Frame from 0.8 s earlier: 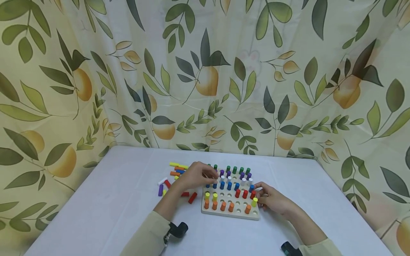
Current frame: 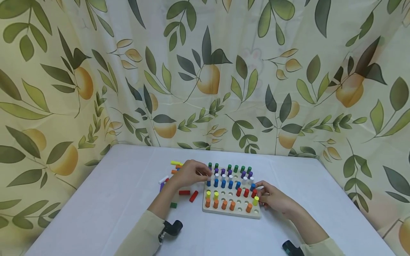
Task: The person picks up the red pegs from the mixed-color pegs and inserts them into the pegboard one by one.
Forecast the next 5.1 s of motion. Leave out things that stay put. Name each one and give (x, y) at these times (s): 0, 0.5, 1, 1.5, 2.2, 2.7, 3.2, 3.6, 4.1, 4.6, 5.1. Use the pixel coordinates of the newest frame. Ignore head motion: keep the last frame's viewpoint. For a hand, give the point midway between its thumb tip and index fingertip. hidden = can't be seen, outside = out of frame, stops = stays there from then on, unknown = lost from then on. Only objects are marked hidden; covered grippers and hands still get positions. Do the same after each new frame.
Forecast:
left hand: (218, 177) (210, 176) (201, 176) (189, 177) (182, 178) (180, 178) (180, 180) (181, 182) stops

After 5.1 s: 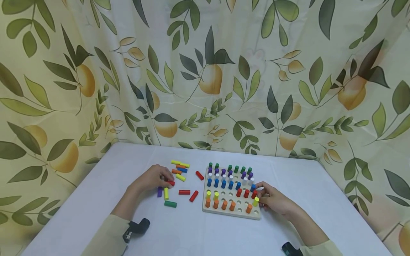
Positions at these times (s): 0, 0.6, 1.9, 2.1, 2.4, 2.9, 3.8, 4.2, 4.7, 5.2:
red peg: (171, 183) (173, 178) (176, 173) (177, 174) (177, 174) (179, 172) (186, 170) (189, 171) (193, 170) (197, 171)
left hand: (181, 184) (183, 179) (185, 177) (186, 176) (187, 177) (189, 174) (196, 173) (199, 173) (203, 173) (207, 173)

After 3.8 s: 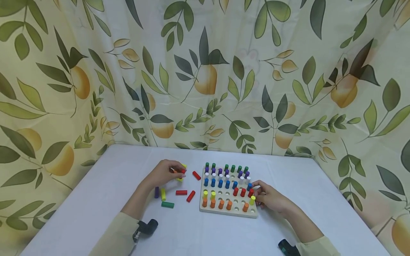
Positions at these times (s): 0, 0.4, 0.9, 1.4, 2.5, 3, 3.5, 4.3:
red peg: (183, 171) (186, 171) (189, 170) (194, 171) (200, 171) (205, 173) (208, 173) (214, 176)
left hand: (193, 173) (196, 173) (199, 173) (204, 173) (211, 174) (215, 174) (218, 175) (223, 178)

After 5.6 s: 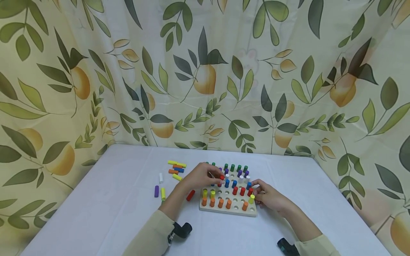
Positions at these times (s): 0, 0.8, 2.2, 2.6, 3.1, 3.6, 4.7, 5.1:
red peg: (222, 177) (227, 180) (230, 182) (229, 185) stops
left hand: (231, 180) (236, 181) (239, 184) (238, 186) (236, 187) stops

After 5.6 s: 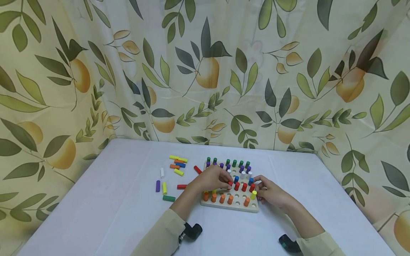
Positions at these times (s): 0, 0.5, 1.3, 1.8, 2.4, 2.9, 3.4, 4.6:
left hand: (239, 186) (239, 186) (239, 185) (239, 186) (239, 186) (239, 185) (237, 184) (227, 181)

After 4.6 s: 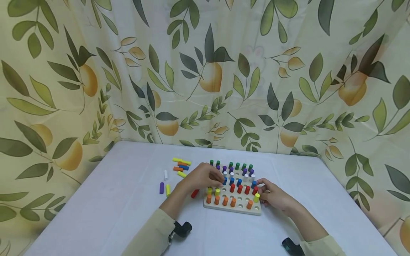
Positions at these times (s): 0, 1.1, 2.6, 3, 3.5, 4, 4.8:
left hand: (230, 184) (219, 183) (201, 182) (198, 183) (197, 186) stops

